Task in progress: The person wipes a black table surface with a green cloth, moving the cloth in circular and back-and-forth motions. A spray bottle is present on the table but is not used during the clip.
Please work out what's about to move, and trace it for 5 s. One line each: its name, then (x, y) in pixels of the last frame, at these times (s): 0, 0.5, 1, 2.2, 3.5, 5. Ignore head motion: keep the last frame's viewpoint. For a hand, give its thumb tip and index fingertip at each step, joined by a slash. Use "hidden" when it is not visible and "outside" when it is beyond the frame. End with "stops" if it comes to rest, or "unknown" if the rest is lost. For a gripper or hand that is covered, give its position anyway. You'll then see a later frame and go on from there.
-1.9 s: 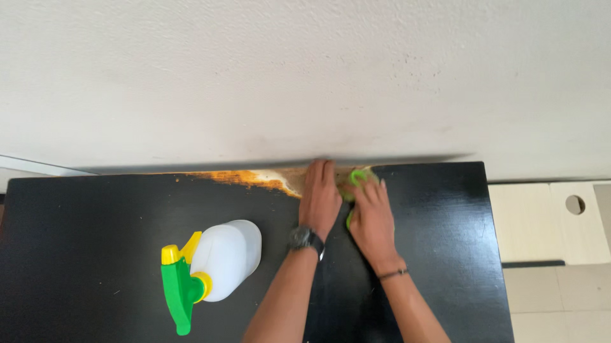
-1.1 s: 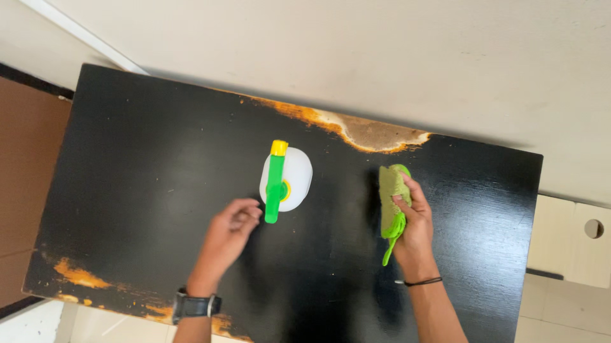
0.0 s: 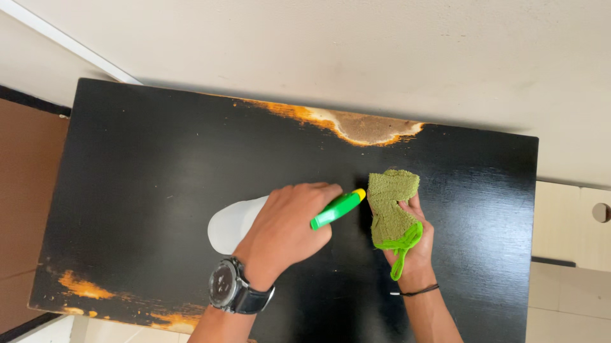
green cleaning cloth: (393, 212) (387, 213) (372, 225) (451, 205) (410, 188) (420, 180)
white spray bottle with green and yellow trigger: (272, 219) (269, 229) (268, 231) (246, 113) stops
left hand: (317, 222)/(330, 209) (321, 239)/(337, 228) (328, 243)/(340, 231) (291, 191)/(267, 167) (300, 184)/(294, 161) (308, 245)/(306, 169)
right hand: (403, 203)/(402, 177) (396, 206)/(394, 178) (378, 217)/(374, 190) (454, 198)/(461, 174) (412, 200)/(405, 179) (409, 191)/(423, 160)

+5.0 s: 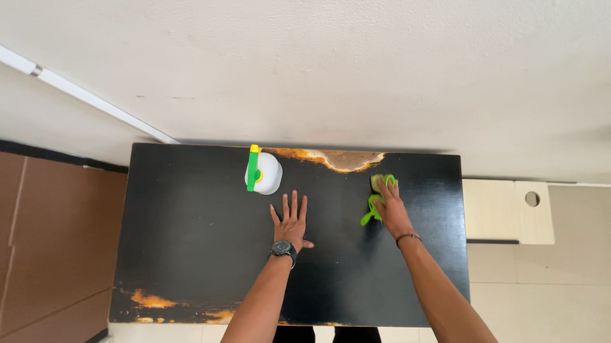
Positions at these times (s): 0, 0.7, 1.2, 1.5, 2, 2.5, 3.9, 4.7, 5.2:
green cleaning cloth: (380, 193) (354, 225) (382, 190) (352, 192) (370, 227) (358, 184) (340, 202) (372, 190) (344, 216)
left hand: (312, 248)/(304, 196) (314, 248)/(305, 196) (315, 249)/(307, 196) (315, 248)/(305, 195) (316, 247)/(308, 195) (316, 248)/(307, 195) (316, 248)/(308, 195) (318, 249)/(310, 198) (315, 251)/(315, 216)
right hand: (374, 202)/(379, 180) (348, 244)/(350, 217) (373, 198)/(382, 178) (342, 210)/(351, 181) (369, 244)/(369, 216) (355, 200)/(357, 175) (346, 220)/(335, 193) (371, 202)/(369, 180) (346, 233)/(339, 207)

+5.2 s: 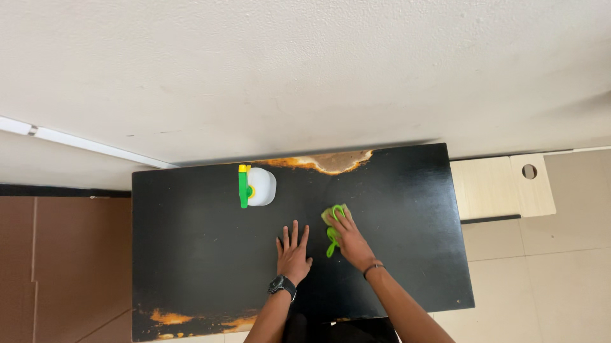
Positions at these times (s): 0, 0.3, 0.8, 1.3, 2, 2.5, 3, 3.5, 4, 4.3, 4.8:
green cleaning cloth: (333, 223) (363, 258) (360, 213) (351, 254) (365, 221) (364, 270) (374, 228) (364, 271) (384, 235) (359, 230) (376, 281)
left hand: (310, 260)/(306, 226) (312, 261)/(306, 236) (305, 278)/(300, 251) (304, 273)/(304, 251) (307, 293)/(306, 285) (307, 303)/(308, 294) (333, 299)/(336, 292) (342, 295)/(343, 290) (336, 298)/(338, 292) (332, 298)/(335, 293) (301, 296)/(305, 286)
right hand: (337, 239)/(327, 215) (368, 273)/(354, 250) (361, 224)/(354, 200) (357, 272)/(344, 246) (368, 237)/(358, 214) (374, 284)/(353, 267) (378, 239)/(368, 221) (371, 288)/(356, 267) (388, 245)/(380, 227) (358, 242)/(353, 224) (381, 297)/(371, 274)

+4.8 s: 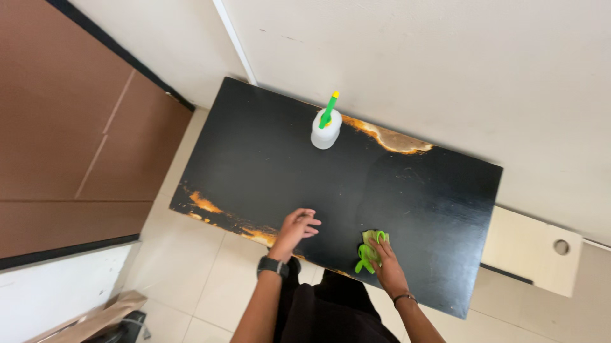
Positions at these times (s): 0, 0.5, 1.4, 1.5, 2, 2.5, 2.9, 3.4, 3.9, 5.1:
green cleaning cloth: (371, 247) (373, 231) (381, 263) (386, 255) (361, 246) (385, 276) (394, 228) (372, 277) (407, 243) (399, 238)
left hand: (310, 214)/(315, 212) (273, 189)/(283, 189) (322, 219)/(328, 218) (325, 220)/(332, 218) (348, 239)/(353, 236) (351, 228)/(355, 227) (340, 219)/(345, 218) (343, 210)/(349, 209) (337, 217)/(343, 216) (341, 210)/(347, 209)
right hand: (369, 262)/(370, 239) (365, 229)/(378, 217) (375, 273)/(383, 256) (380, 266)/(387, 248) (357, 264)/(357, 239) (383, 293)/(384, 268) (388, 240)/(395, 221) (367, 296)/(371, 273) (403, 255)/(409, 238) (395, 250)/(401, 233)

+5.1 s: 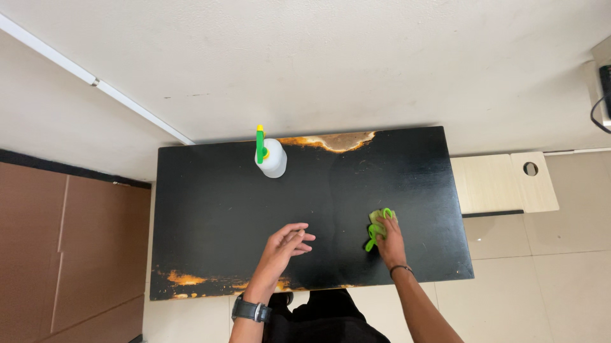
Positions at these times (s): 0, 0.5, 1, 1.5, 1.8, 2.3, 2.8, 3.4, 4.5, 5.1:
green cleaning cloth: (378, 225) (351, 247) (387, 239) (355, 230) (351, 247) (385, 257) (345, 242) (395, 245) (398, 243) (358, 213)
right hand: (379, 237)/(378, 219) (356, 261)/(348, 243) (389, 253)/(385, 235) (359, 242)/(352, 224) (359, 264)/(345, 245) (392, 271)/(381, 251) (355, 258)/(342, 243) (409, 258)/(393, 245) (398, 255)/(395, 239) (362, 227)/(354, 211)

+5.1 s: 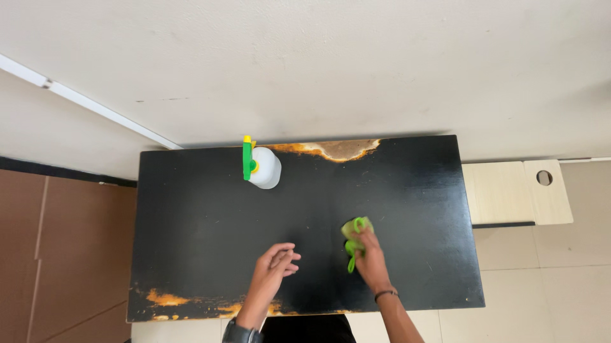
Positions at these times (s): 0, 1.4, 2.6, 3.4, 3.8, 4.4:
green cleaning cloth: (355, 236) (322, 164) (324, 176) (308, 162) (337, 176) (315, 158)
left hand: (290, 250)/(295, 247) (254, 172)/(248, 155) (255, 172)/(245, 154) (254, 175)/(247, 155) (255, 171)/(244, 151) (255, 174)/(248, 154)
right hand: (359, 251)/(351, 234) (315, 169)/(321, 150) (318, 182)/(320, 170) (303, 165)/(303, 153) (333, 181)/(334, 170) (309, 161)/(308, 151)

